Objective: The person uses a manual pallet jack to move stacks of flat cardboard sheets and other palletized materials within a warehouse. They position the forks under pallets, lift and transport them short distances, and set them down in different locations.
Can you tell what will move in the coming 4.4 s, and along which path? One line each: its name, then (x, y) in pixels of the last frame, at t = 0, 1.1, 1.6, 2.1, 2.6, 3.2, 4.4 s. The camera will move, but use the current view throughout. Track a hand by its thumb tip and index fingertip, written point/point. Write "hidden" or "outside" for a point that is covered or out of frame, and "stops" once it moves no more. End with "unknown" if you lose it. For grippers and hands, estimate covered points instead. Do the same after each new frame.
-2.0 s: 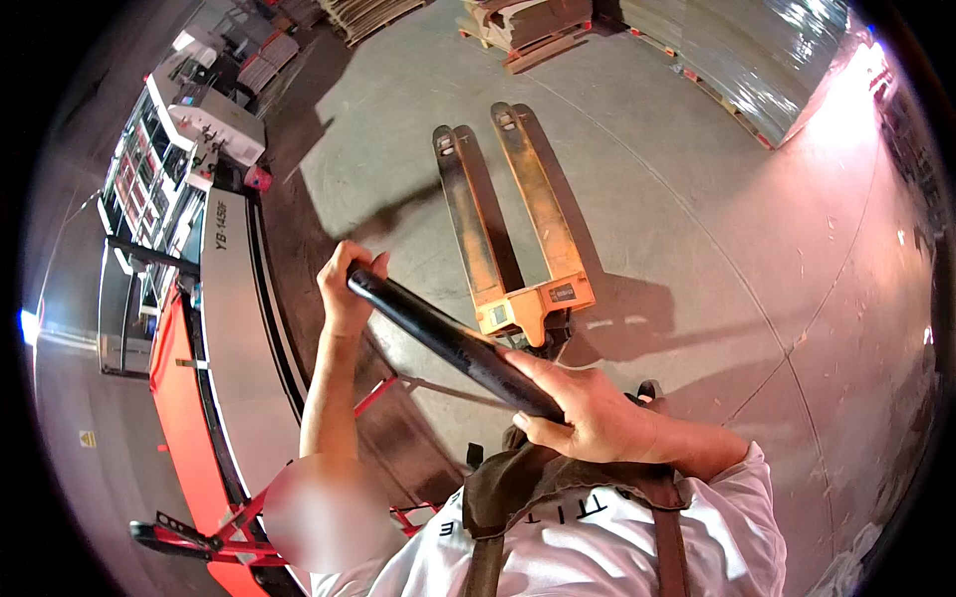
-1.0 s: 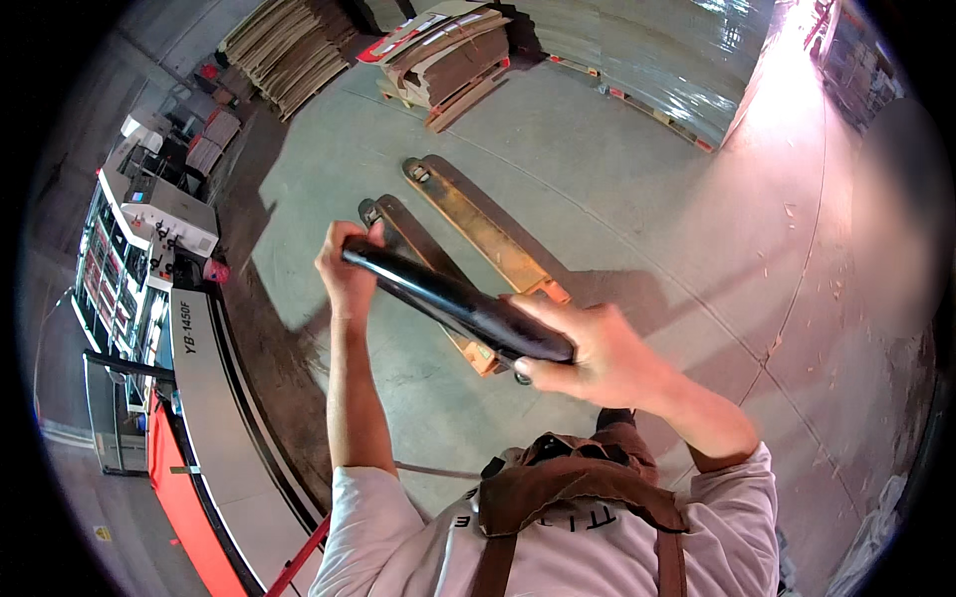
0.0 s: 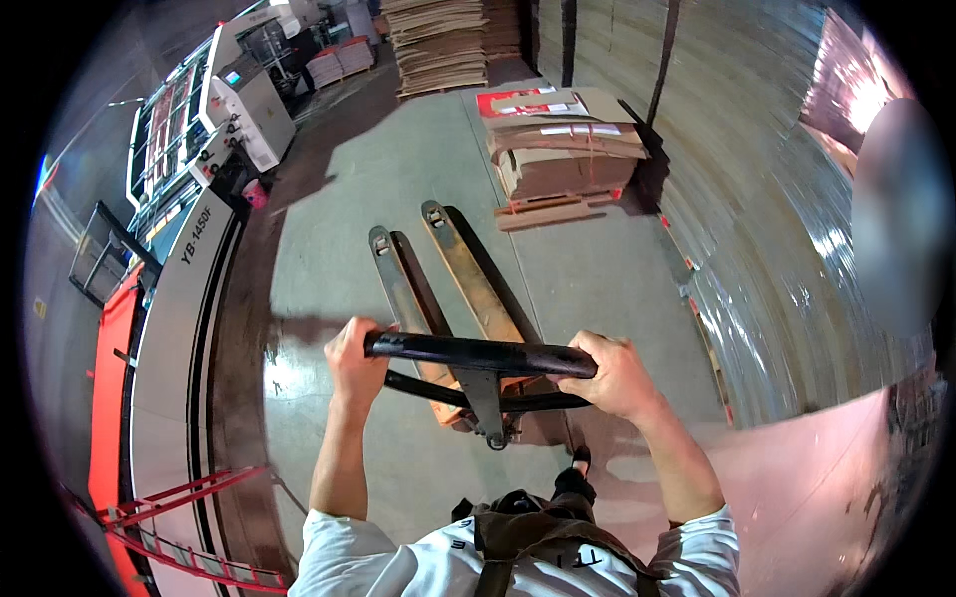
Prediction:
orange manual pallet jack: (478, 381) (393, 141) (374, 102) (348, 89) (346, 73) (330, 73) (320, 64)
left hand: (393, 327)/(374, 334) (348, 150)/(339, 153) (321, 118)/(315, 120) (329, 87)/(323, 89) (317, 79)/(313, 79) (314, 73)/(311, 71) (309, 64)/(306, 62)
right hand: (556, 379)/(568, 356) (424, 123)/(434, 115) (376, 92)/(383, 87) (370, 74)/(375, 68) (350, 64)/(355, 60) (341, 60)/(344, 56) (329, 54)/(332, 52)

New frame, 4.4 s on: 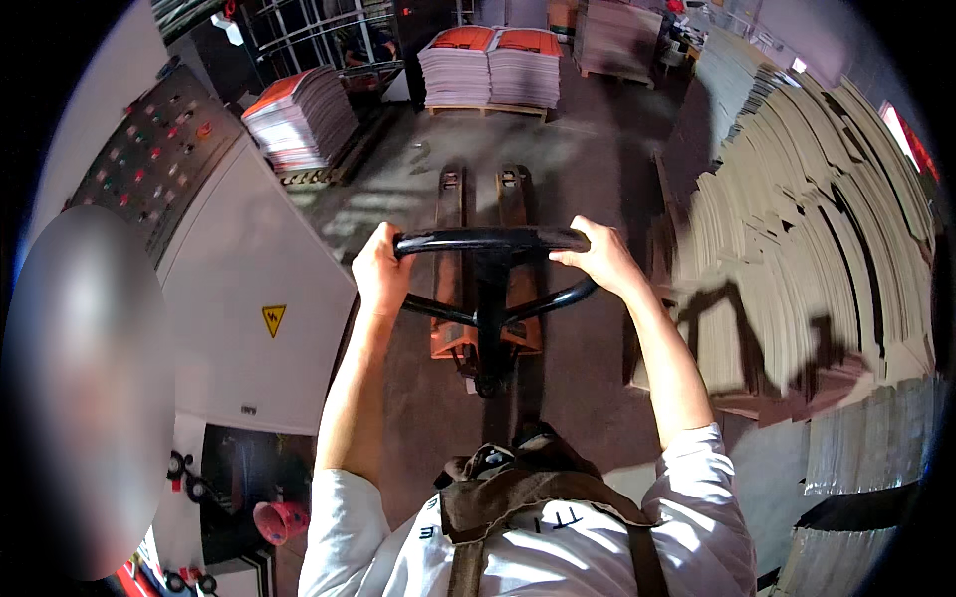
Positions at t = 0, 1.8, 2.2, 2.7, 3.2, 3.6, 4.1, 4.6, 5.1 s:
orange manual pallet jack: (485, 331) (475, 63) (458, 56) (455, 58) (460, 47) (479, 63) (492, 87) (473, 48) (461, 42)
left hand: (410, 251)/(395, 237) (425, 48)/(421, 42) (436, 40)/(434, 34) (440, 36)/(435, 30) (436, 38)/(433, 33) (444, 37)/(441, 32) (431, 27)/(428, 26) (442, 31)/(441, 25) (447, 29)/(444, 24)
right hand: (557, 256)/(574, 243) (482, 44)/(491, 41) (489, 40)/(494, 36) (488, 34)/(498, 33) (491, 38)/(496, 34) (491, 31)/(501, 32) (481, 33)/(486, 30) (497, 34)/(500, 28) (482, 22)/(486, 16)

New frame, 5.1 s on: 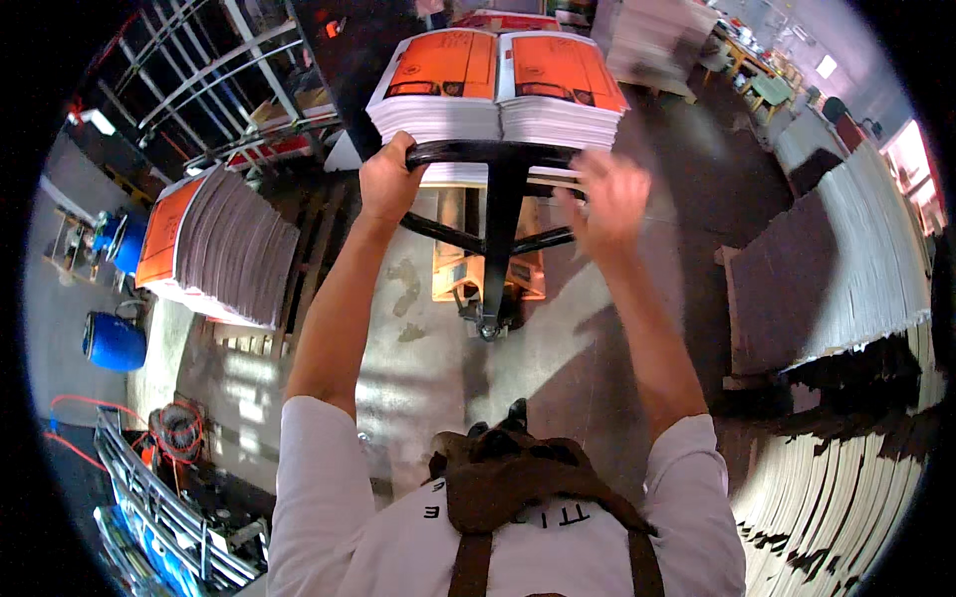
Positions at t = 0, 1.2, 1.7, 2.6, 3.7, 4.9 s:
orange manual pallet jack: (488, 272) (488, 236) (461, 293) (484, 331) (467, 335) (441, 331)
wooden pallet stacked with orange printed sheets: (497, 101) (497, 101) (466, 163) (491, 180) (475, 188) (442, 196)
left hand: (424, 163)/(411, 150) (425, 131)/(413, 120) (428, 376)/(424, 370) (441, 485)/(435, 470) (454, 497)/(450, 490) (453, 514)/(448, 502)
right hand: (558, 190)/(575, 167) (499, 186)/(523, 145) (569, 405)/(595, 378) (524, 491)/(545, 470) (521, 511)/(536, 489) (508, 530)/(519, 510)

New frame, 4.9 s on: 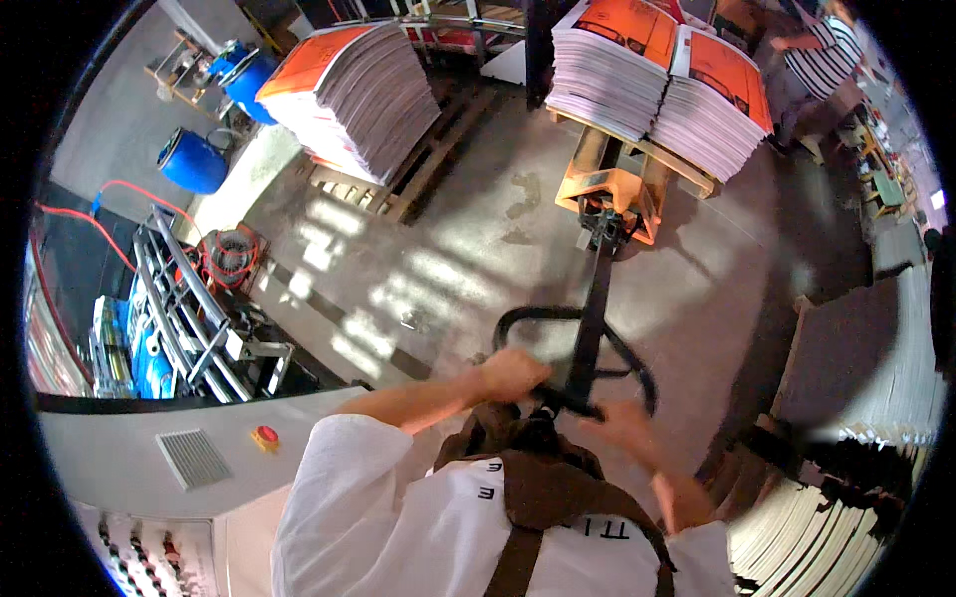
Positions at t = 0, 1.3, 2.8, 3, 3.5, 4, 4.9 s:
orange manual pallet jack: (609, 199) (630, 196) (628, 237) (630, 250) (630, 290) (620, 365) (558, 557)
wooden pallet stacked with orange printed sheets: (657, 93) (674, 108) (683, 142) (694, 151) (709, 186) (712, 271) (642, 560)
left hand: (534, 388)/(536, 372) (526, 393)/(527, 376) (519, 425)/(520, 420) (524, 438)/(524, 432) (529, 474)/(527, 468) (507, 523)/(505, 516) outside
right hand: (584, 424)/(598, 410) (574, 426)/(595, 419) (551, 449)/(574, 441) (556, 458)/(577, 449) (558, 493)/(579, 481) (536, 538)/(558, 525) outside

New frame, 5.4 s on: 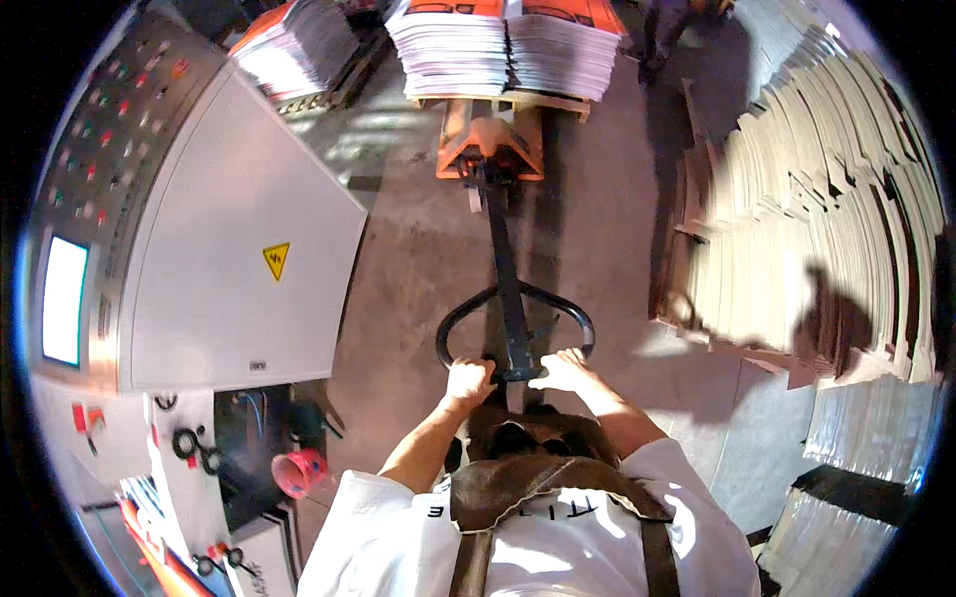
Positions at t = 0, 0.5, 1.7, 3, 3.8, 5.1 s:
orange manual pallet jack: (490, 149) (503, 255) (584, 546) outside outside outside
wooden pallet stacked with orange printed sheets: (506, 48) (525, 114) (631, 524) outside outside outside
left hand: (496, 385)/(486, 375) (529, 484)/(523, 472) outside outside outside outside
right hand: (533, 386)/(550, 372) (564, 484)/(579, 466) outside outside outside outside

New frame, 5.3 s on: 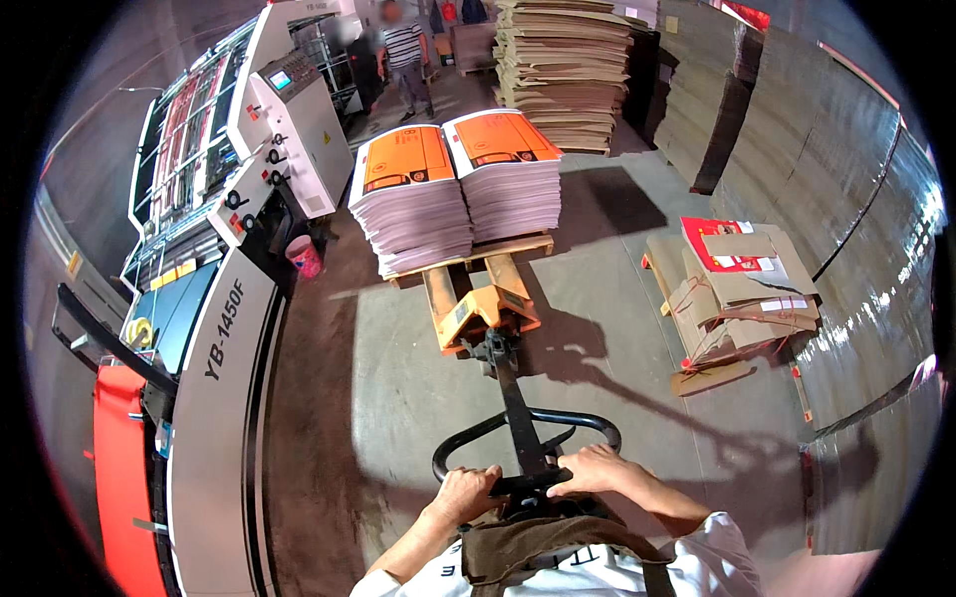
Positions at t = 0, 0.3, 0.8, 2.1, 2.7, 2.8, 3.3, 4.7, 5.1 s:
orange manual pallet jack: (487, 316) (514, 344) (554, 395) (601, 500) (599, 534) (595, 538) (566, 563) (342, 545) (319, 486)
wooden pallet stacked with orange printed sheets: (457, 188) (487, 197) (553, 215) (590, 337) (581, 381) (579, 389) (565, 463) (324, 490) (315, 408)
left hand: (505, 496)/(490, 478) (473, 473)/(465, 455) (397, 299)/(383, 308) (395, 579)/(405, 588) outside outside outside (332, 563)/(324, 573) (291, 527)/(287, 535)
right hand: (550, 494)/(571, 471) (575, 475)/(590, 442) (535, 309)/(555, 304) (570, 596)/(573, 567) (583, 580)/(577, 561) (582, 577)/(577, 558) (560, 561)/(547, 535) (378, 490)/(379, 456) (336, 460)/(345, 436)

